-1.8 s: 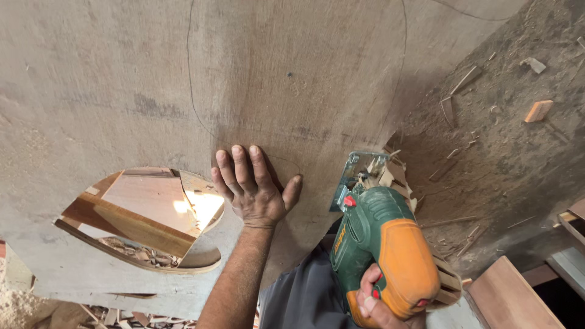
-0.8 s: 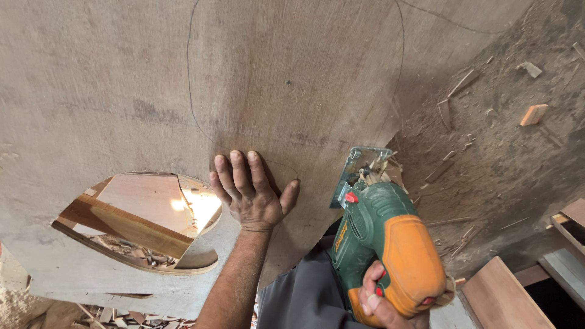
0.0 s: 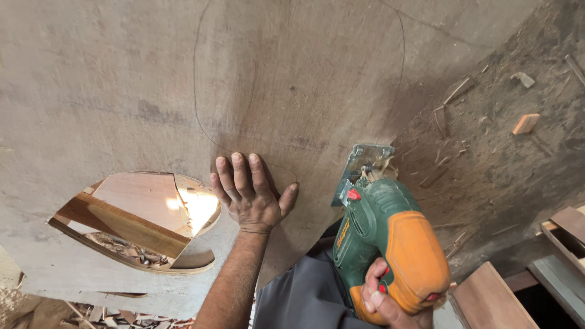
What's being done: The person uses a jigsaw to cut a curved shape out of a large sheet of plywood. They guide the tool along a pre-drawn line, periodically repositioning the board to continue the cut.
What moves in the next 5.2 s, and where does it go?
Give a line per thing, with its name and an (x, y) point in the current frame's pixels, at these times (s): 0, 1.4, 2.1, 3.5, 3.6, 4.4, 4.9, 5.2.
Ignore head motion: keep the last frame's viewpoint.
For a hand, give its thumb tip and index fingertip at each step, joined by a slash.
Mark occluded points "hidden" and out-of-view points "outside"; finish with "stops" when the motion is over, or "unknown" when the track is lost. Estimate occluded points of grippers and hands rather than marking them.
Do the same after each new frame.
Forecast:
green and orange jigsaw: (388, 236) (334, 186) (349, 187) (348, 220) (351, 217) (351, 218) (346, 215) (347, 214)
left hand: (294, 182)/(253, 155) (303, 170)/(272, 152) outside outside (276, 16)/outside (262, 114)/(207, 74) stops
right hand: (372, 294)/(379, 268) (400, 238)/(406, 191) (342, 224)/(339, 205) (343, 265)/(340, 235) (348, 260)/(344, 230) (341, 270)/(342, 240) (336, 263)/(341, 246) (336, 262)/(340, 244)

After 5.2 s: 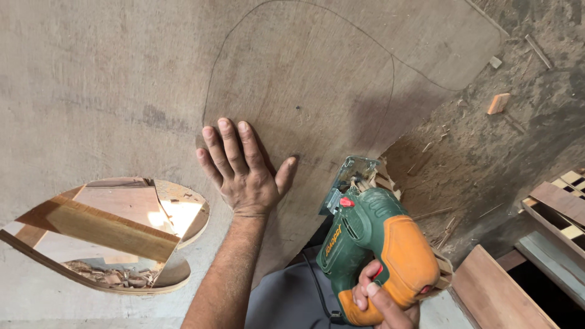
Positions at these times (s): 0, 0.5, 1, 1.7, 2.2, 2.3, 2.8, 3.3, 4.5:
green and orange jigsaw: (377, 240) (378, 238) (379, 232) (378, 225) (380, 222) (382, 223) (383, 223) (386, 218) (389, 212)
right hand: (372, 289)/(373, 270) (375, 287)/(374, 269) (375, 281)/(376, 262) (371, 275)/(374, 257) (375, 274)/(376, 254) (375, 273)/(377, 254) (377, 273)/(383, 245) (379, 268)/(381, 248) (381, 264)/(385, 240)

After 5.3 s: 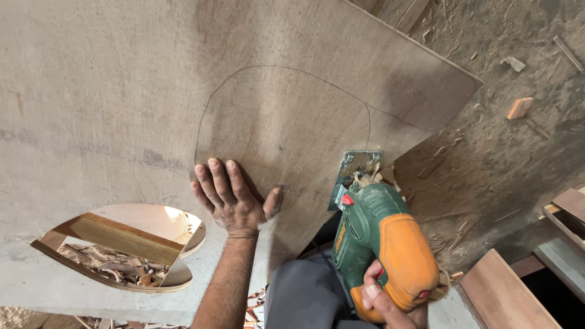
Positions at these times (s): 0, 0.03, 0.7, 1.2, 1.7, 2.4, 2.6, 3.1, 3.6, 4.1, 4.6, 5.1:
green and orange jigsaw: (379, 238) (379, 237) (379, 230) (378, 227) (381, 225) (384, 222) (385, 221) (390, 217) (396, 216) (400, 217) (403, 212) (405, 208)
right hand: (371, 291)/(379, 265) (371, 291)/(378, 265) (371, 283)/(379, 254) (370, 281)/(376, 258) (373, 280)/(383, 249) (377, 276)/(382, 252) (377, 274)/(381, 250) (384, 271)/(389, 247) (393, 273)/(395, 247) (399, 272)/(402, 245) (401, 268)/(402, 246) (403, 261)/(406, 240)

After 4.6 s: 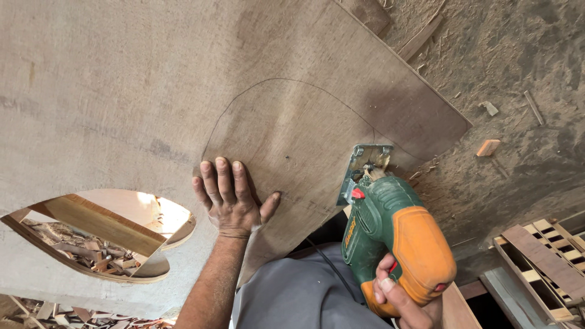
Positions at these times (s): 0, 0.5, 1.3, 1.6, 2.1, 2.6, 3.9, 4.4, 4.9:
green and orange jigsaw: (392, 230) (395, 227) (403, 225) (407, 223) (410, 219) (411, 217) (424, 213) (428, 216) (430, 214)
left hand: (278, 192)/(238, 161) (279, 192)/(240, 162) (281, 193)/(244, 165) (283, 194)/(245, 165) (284, 195)/(246, 165) (283, 196)/(247, 166) (287, 197)/(251, 167) (290, 199)/(255, 167) unknown
right hand: (386, 284)/(388, 262) (388, 278)/(392, 257) (400, 278)/(401, 255) (404, 278)/(405, 257) (410, 275)/(410, 253) (413, 273)/(413, 250) (431, 274)/(427, 247) (437, 277)/(432, 252) (440, 275)/(435, 251)

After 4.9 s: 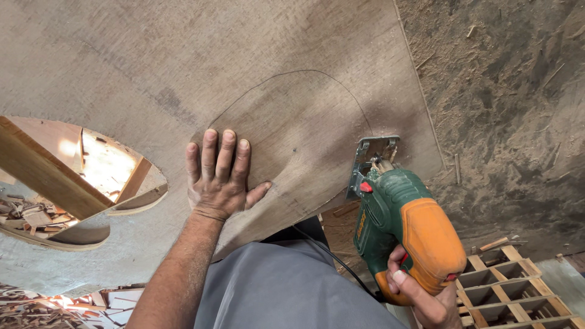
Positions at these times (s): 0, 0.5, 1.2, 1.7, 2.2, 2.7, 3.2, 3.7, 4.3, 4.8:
green and orange jigsaw: (401, 220) (403, 218) (408, 215) (416, 211) (406, 216) (388, 236) (395, 250) (380, 246) (385, 268) (401, 241)
right hand: (401, 276)/(399, 254) (403, 272)/(399, 250) (409, 269)/(404, 245) (426, 255)/(416, 231) (426, 243)/(412, 220) (398, 252)/(386, 227) (403, 269)/(393, 245) (400, 259)/(385, 234) (423, 300)/(409, 258) (419, 279)/(409, 241)

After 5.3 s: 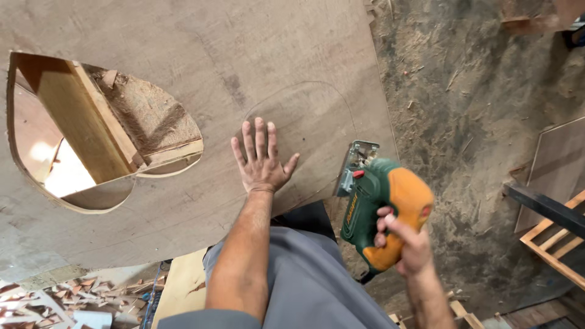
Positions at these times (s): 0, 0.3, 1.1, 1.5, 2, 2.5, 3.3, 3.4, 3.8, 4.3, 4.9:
green and orange jigsaw: (383, 206) (372, 194) (373, 201) (377, 201) (378, 200) (380, 198) (379, 194) (380, 194) (380, 193) (378, 192) (378, 188)
right hand: (388, 215)/(381, 206) (377, 212)/(369, 201) (374, 232)/(374, 225) (378, 232)/(377, 224) (381, 233)/(381, 225) (385, 233)/(385, 226) (385, 230)/(385, 222) (386, 229)/(385, 222) (385, 227)/(386, 219) (382, 224)/(382, 215) (384, 220)/(384, 214)

